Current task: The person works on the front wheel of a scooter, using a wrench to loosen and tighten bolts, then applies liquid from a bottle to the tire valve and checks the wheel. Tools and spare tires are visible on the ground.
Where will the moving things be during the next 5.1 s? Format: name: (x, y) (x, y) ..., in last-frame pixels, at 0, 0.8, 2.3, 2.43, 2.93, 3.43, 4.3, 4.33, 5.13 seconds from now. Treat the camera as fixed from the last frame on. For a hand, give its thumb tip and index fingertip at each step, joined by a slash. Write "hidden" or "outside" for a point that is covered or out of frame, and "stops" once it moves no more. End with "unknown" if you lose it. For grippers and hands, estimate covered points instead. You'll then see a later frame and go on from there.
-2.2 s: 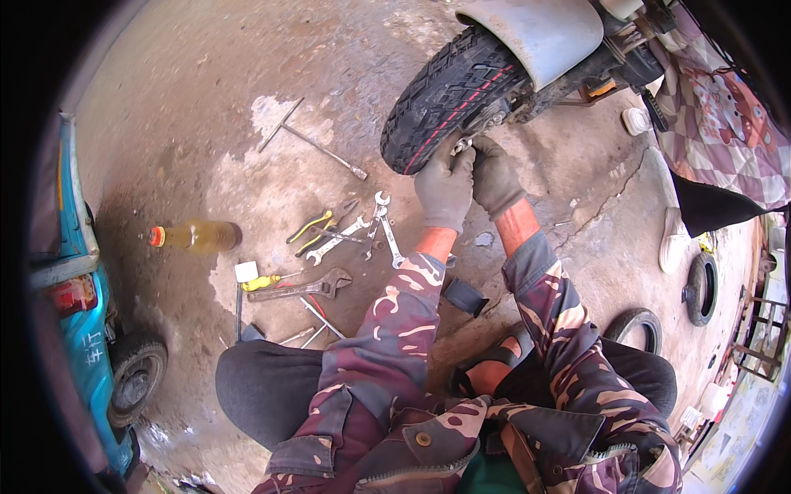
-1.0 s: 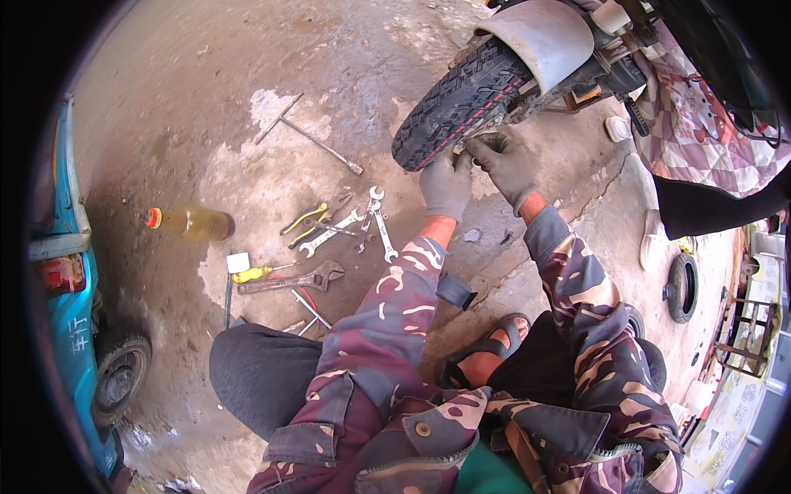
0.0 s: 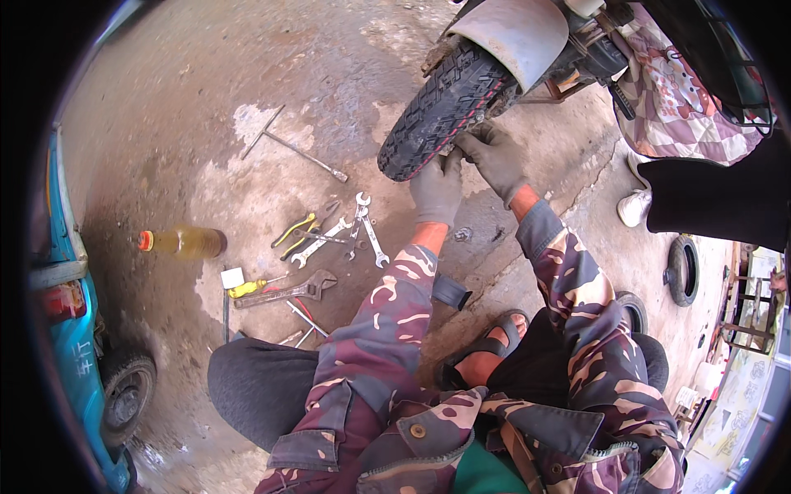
plastic oil bottle with orange nozzle cap: (185, 242) (185, 242) (465, 249) (527, 257) (536, 264) (517, 260) (515, 250) stops
scooter front wheel with red-striped black tire: (442, 111) (442, 111) (442, 111) (442, 111) (453, 139) (415, 110) (425, 109) stops
left hand: (459, 152)/(452, 158) (321, 275)/(300, 270) (428, 308)/(429, 235) (438, 253)/(424, 165) (462, 204)/(448, 136) (397, 168)/(392, 113) (405, 164)/(391, 103) stops
right hand: (456, 136)/(457, 139) (460, 137)/(464, 141) (470, 330)/(439, 257) (514, 316)/(487, 259) (525, 293)/(511, 269) (508, 280)/(492, 272) (506, 246)/(491, 265) stops

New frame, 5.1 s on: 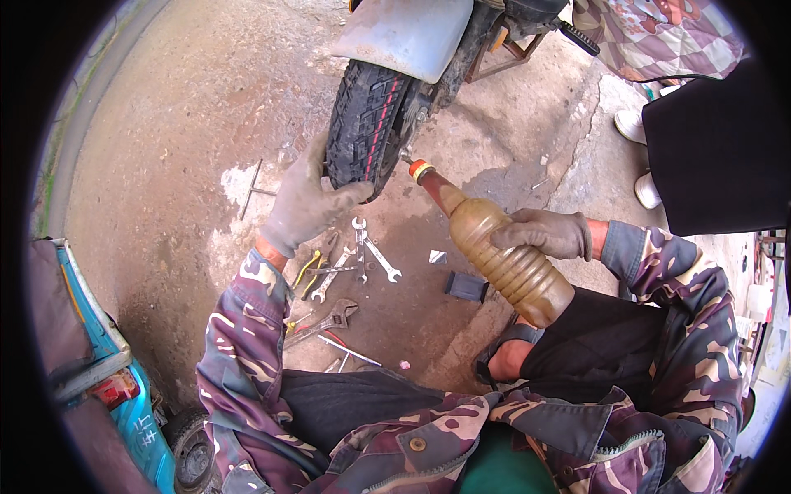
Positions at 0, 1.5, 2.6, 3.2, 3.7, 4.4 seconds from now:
plastic oil bottle with orange nozzle cap: (496, 246) (461, 250) (222, 263) (211, 285) stops
left hand: (369, 188)/(340, 131) (338, 203)/(323, 158) (242, 260)/(217, 242) (219, 283)/(202, 279) (243, 310)/(241, 312) (391, 145)/(354, 117)
right hand: (492, 238)/(488, 257) (490, 286)/(461, 240) (384, 248)/(385, 225) (381, 241)/(382, 234) (383, 211)/(386, 211) (399, 192)/(397, 184)

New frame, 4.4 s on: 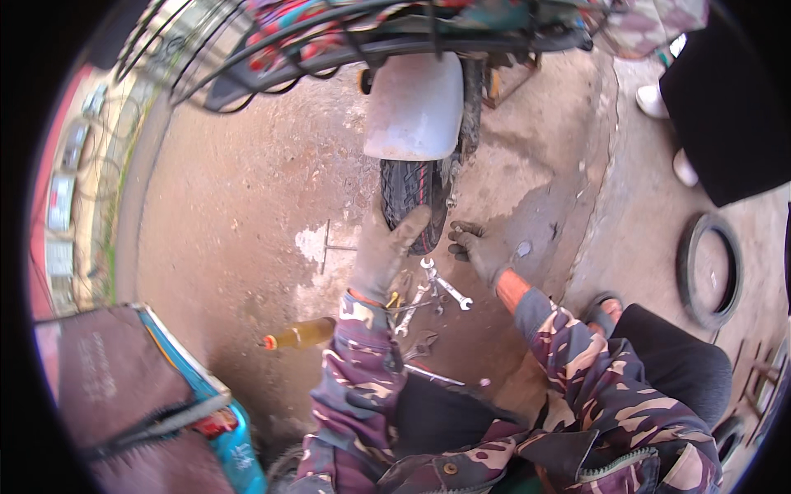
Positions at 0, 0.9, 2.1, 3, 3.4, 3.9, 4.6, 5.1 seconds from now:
scooter front wheel with red-striped black tire: (412, 198) (429, 195) stops
left hand: (430, 211)/(397, 185) (453, 244)/(410, 215) (455, 245)/(405, 218) (456, 243)/(421, 217) (456, 244)/(412, 215) (461, 245)/(405, 215) (459, 243)/(411, 216) (456, 240)/(409, 214)
right hand: (454, 233)/(451, 224) (461, 214)/(461, 210) (459, 206)/(450, 209) (461, 200)/(450, 209) (460, 201)/(459, 202) (462, 200)/(460, 196) stops

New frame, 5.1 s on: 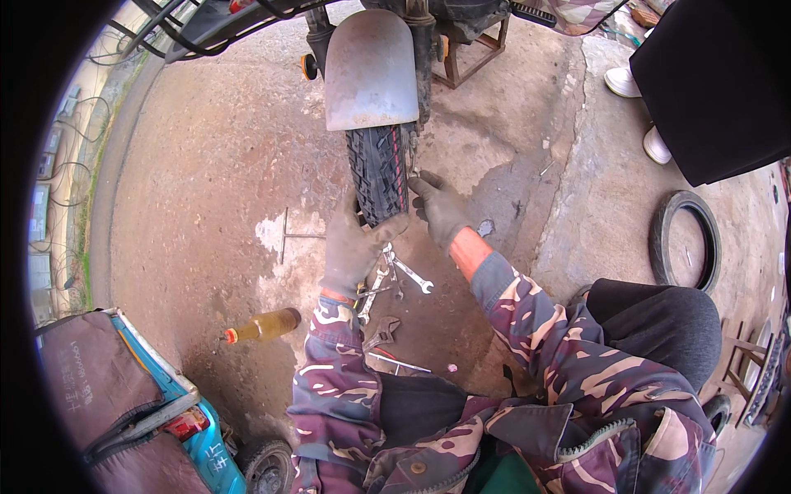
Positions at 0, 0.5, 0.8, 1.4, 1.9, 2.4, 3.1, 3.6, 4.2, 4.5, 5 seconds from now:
right hand: (416, 179)/(414, 174) (419, 175)/(410, 174) (417, 176)/(413, 175) (412, 174)/(406, 192) (412, 171)/(403, 192) (406, 175)/(401, 194) (409, 178)/(413, 194) stops

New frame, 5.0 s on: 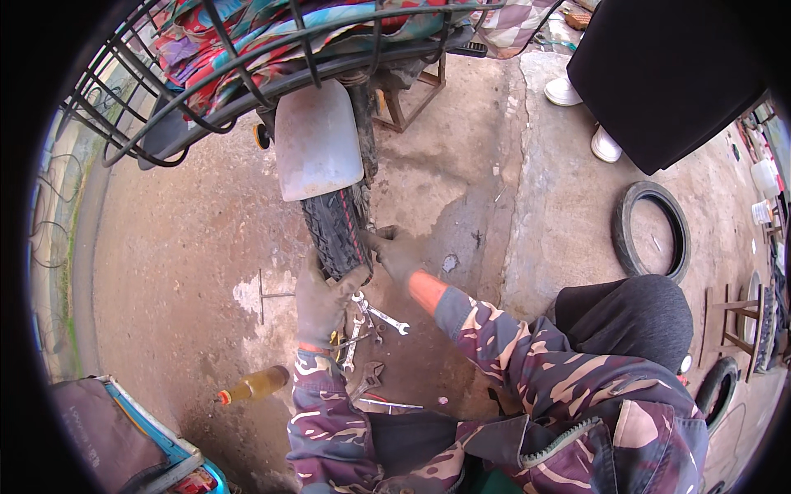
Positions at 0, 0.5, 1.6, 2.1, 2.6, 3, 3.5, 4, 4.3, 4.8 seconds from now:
left hand: (363, 270)/(334, 249) (365, 269)/(328, 250) (364, 267)/(323, 243) (365, 269)/(324, 248) (360, 268)/(332, 251) (358, 267)/(331, 250) (360, 263)/(331, 244) (356, 265)/(317, 245) (355, 267)/(313, 246) (355, 265)/(322, 244)

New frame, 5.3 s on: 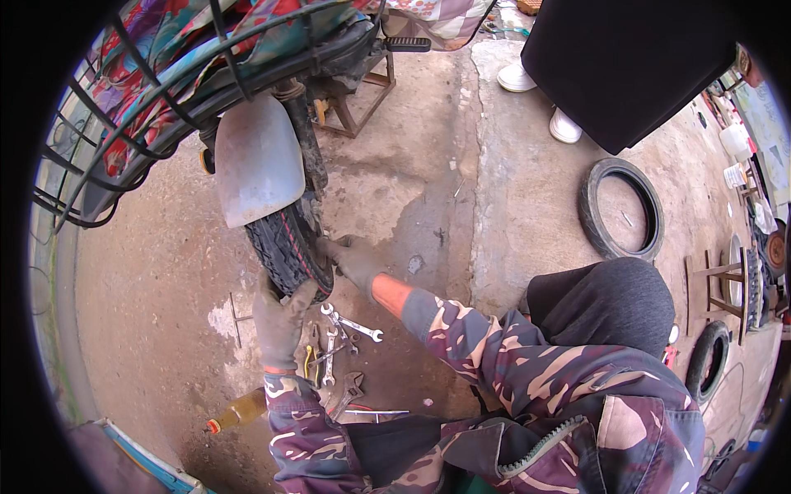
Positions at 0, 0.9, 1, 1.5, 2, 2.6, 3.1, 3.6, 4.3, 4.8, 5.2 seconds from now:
right hand: (321, 240)/(329, 257) (333, 236)/(322, 253) (331, 235)/(333, 250) (335, 230)/(336, 248) (334, 230)/(339, 247) (336, 231)/(339, 244) (334, 229)/(335, 248) (331, 229)/(334, 247) (332, 230)/(333, 248) (334, 233)/(329, 247) (327, 236)/(337, 251)

